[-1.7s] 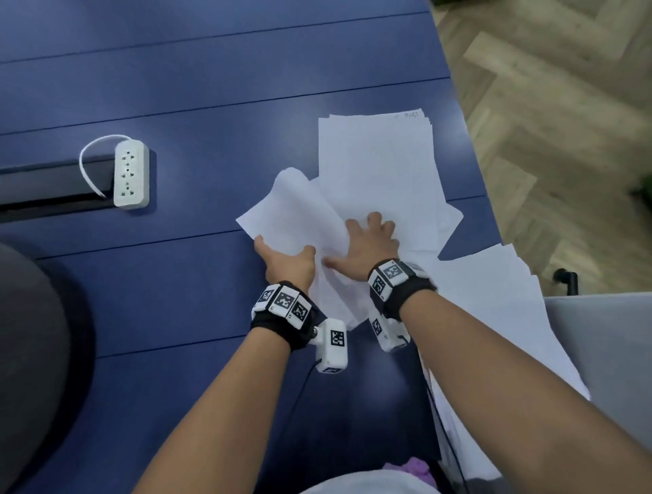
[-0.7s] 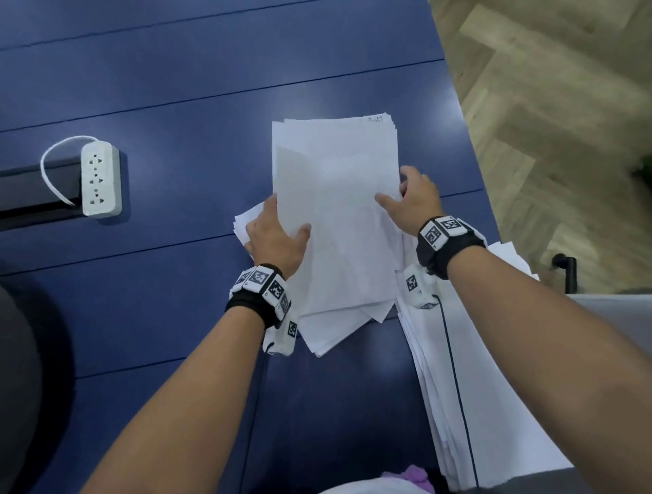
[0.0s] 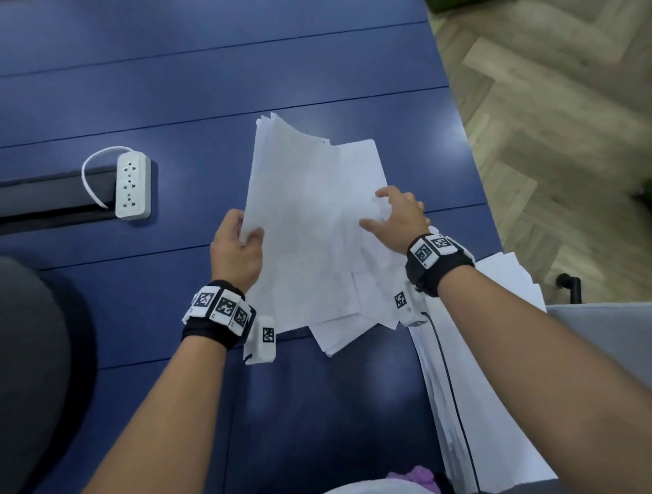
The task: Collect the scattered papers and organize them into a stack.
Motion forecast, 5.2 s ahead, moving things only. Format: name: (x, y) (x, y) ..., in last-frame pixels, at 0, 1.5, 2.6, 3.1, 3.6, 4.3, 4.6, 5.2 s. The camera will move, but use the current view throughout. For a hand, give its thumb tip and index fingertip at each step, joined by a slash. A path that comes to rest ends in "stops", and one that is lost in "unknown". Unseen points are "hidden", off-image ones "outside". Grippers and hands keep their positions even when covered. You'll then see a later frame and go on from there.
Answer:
stack of white papers: (318, 229) (344, 244) (316, 244) (281, 297) (316, 336) (336, 315) (379, 307) (482, 368)
left hand: (259, 229)/(258, 225) (319, 277)/(296, 266) (274, 252)/(243, 229) (249, 292)/(196, 275) (286, 345)/(262, 325) (313, 354)/(318, 330) (355, 327)/(358, 301) (445, 363)/(429, 354)
right hand: (361, 221)/(376, 198) (428, 270)/(440, 252) (345, 249)/(362, 222) (315, 293)/(344, 265) (345, 342)/(374, 319) (381, 331)/(395, 305) (425, 323)/(423, 315) (516, 365)/(543, 369)

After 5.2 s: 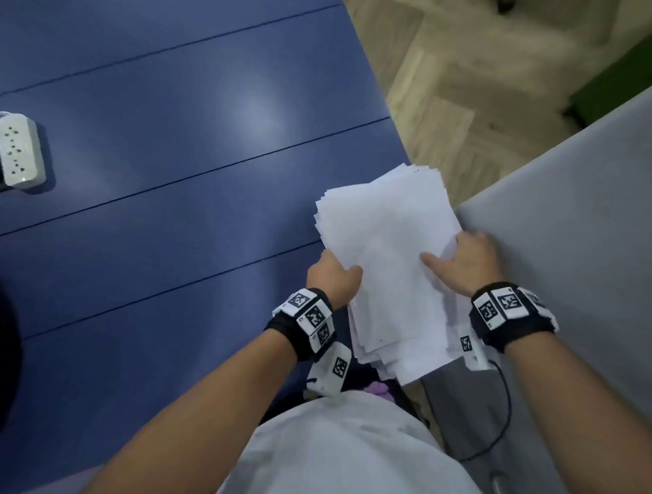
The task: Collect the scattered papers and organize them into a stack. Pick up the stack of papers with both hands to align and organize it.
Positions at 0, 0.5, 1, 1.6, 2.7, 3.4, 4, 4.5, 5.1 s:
stack of white papers: (392, 267) (350, 245) (265, 248) (253, 259) (247, 254) (248, 257) (249, 260) (252, 270) (263, 266)
left hand: (355, 266)/(345, 265) (314, 239)/(283, 222) (219, 243)/(198, 260) (210, 263)/(187, 271) (222, 267)/(189, 250) (226, 266)/(184, 260) (226, 274)/(191, 259) (209, 294)/(188, 239) (251, 279)/(225, 247)
right hand: (420, 257)/(449, 258) (368, 238)/(408, 212) (290, 230)/(326, 216) (282, 247)/(321, 240) (259, 263)/(304, 250) (271, 265)/(301, 253) (272, 273)/(296, 254) (291, 279)/(301, 258) (290, 277)/(309, 255)

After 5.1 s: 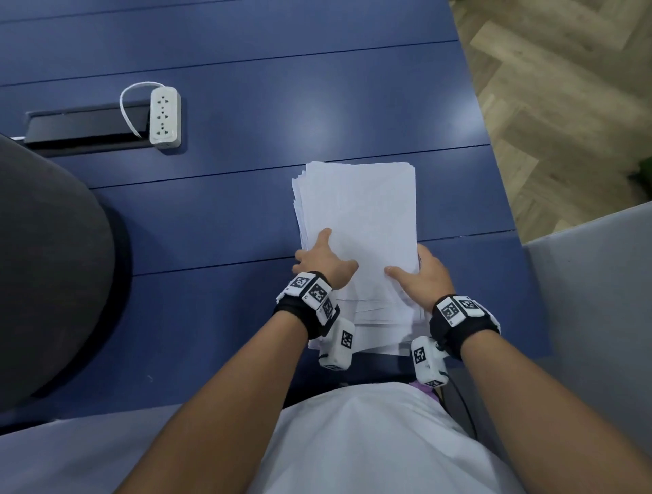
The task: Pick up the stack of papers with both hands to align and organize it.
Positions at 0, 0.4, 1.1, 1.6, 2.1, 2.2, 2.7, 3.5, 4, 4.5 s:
stack of white papers: (360, 253) (362, 254) (356, 251) (347, 254) (351, 229) (355, 236) (358, 214) (396, 200) (380, 112) (374, 156)
left hand: (350, 261)/(327, 229) (329, 251)/(276, 227) (313, 254)/(293, 199) (300, 269)/(309, 254) (296, 239)/(302, 243) (298, 257)/(309, 253) (376, 271)/(367, 263) (352, 216)/(333, 194) (326, 161)/(316, 149) (333, 167)/(297, 147)
right hand: (386, 267)/(399, 252) (388, 267)/(398, 249) (429, 275)/(440, 237) (395, 264)/(393, 250) (410, 259)/(406, 261) (407, 254)/(405, 248) (373, 292)/(371, 269) (427, 238)/(429, 215) (423, 167)/(429, 146) (417, 181)/(426, 164)

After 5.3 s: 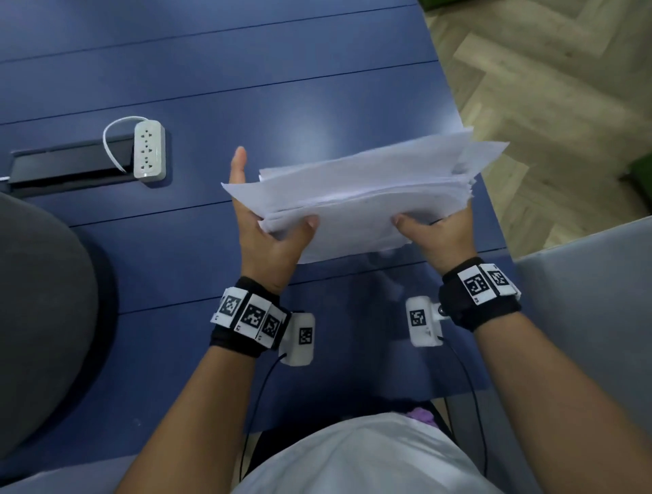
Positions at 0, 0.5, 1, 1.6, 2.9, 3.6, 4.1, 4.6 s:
stack of white papers: (359, 199) (363, 181) (349, 185) (349, 192) (367, 196) (358, 204) (366, 205) (365, 202)
left hand: (315, 205)/(246, 164) (305, 207)/(265, 184) (310, 222)/(268, 197) (300, 186)/(198, 121) (340, 157)/(349, 163) (319, 222)/(304, 195) (326, 237)/(296, 175) (318, 223)/(292, 204)
right hand: (394, 215)/(416, 187) (403, 215)/(415, 191) (388, 222)/(406, 196) (394, 228)/(404, 201) (398, 234)/(407, 206) (400, 234)/(406, 209) (413, 228)/(421, 202) (401, 232)/(408, 214)

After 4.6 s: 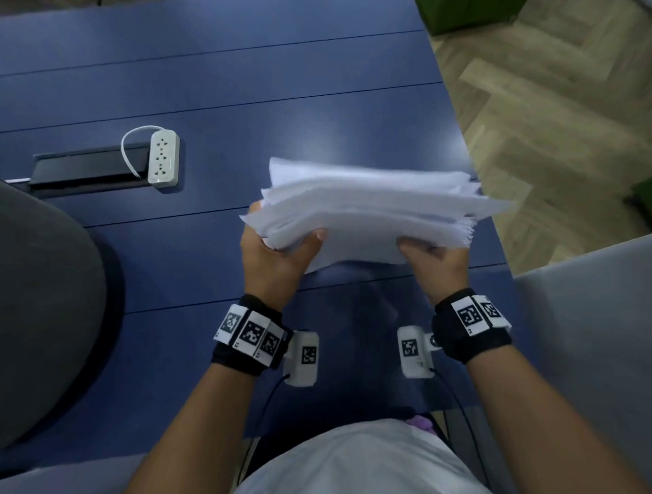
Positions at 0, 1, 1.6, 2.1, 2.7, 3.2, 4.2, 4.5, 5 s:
stack of white papers: (367, 212) (357, 200) (358, 193) (374, 159) (357, 233) (362, 180) (358, 209) stops
left hand: (321, 230)/(297, 212) (307, 237)/(280, 217) (298, 227)/(258, 201) (288, 212)/(268, 193) (309, 258)/(292, 239) (309, 226)/(286, 207) (303, 216)/(284, 173) (313, 229)/(292, 202) (310, 221)/(285, 182)
right hand: (401, 242)/(408, 225) (401, 231)/(427, 211) (403, 227)/(432, 198) (412, 198)/(434, 178) (386, 267)/(406, 292) (389, 242)/(407, 223) (391, 229)/(417, 197) (393, 252)/(407, 220) (391, 229)/(406, 201)

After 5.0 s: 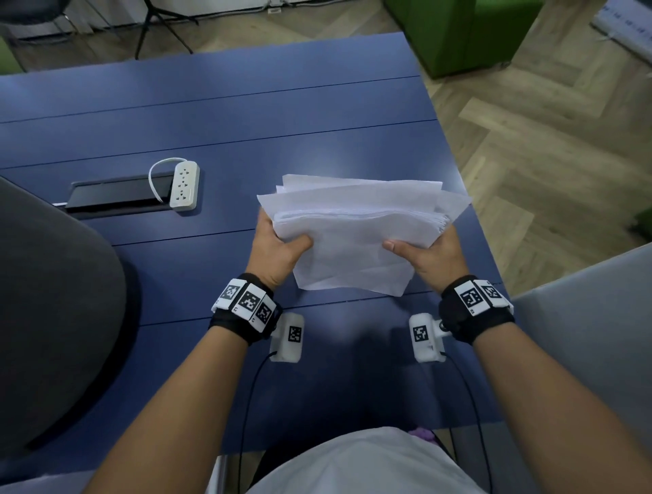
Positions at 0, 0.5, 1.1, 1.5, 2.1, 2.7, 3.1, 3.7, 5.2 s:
left hand: (312, 237)/(292, 203) (386, 232)/(382, 178) (429, 235)/(449, 192) (433, 241)/(452, 198) (238, 182)/(245, 170) (257, 225)/(293, 225) (281, 217)/(302, 225) (265, 190)/(297, 203) (316, 271)/(290, 222)
right hand: (386, 245)/(399, 220) (386, 249)/(397, 218) (390, 246)/(396, 215) (394, 239)/(394, 213) (383, 263)/(396, 235) (383, 263)/(392, 241) (387, 262)/(394, 237) (385, 254)/(401, 227) (379, 239)/(396, 216)

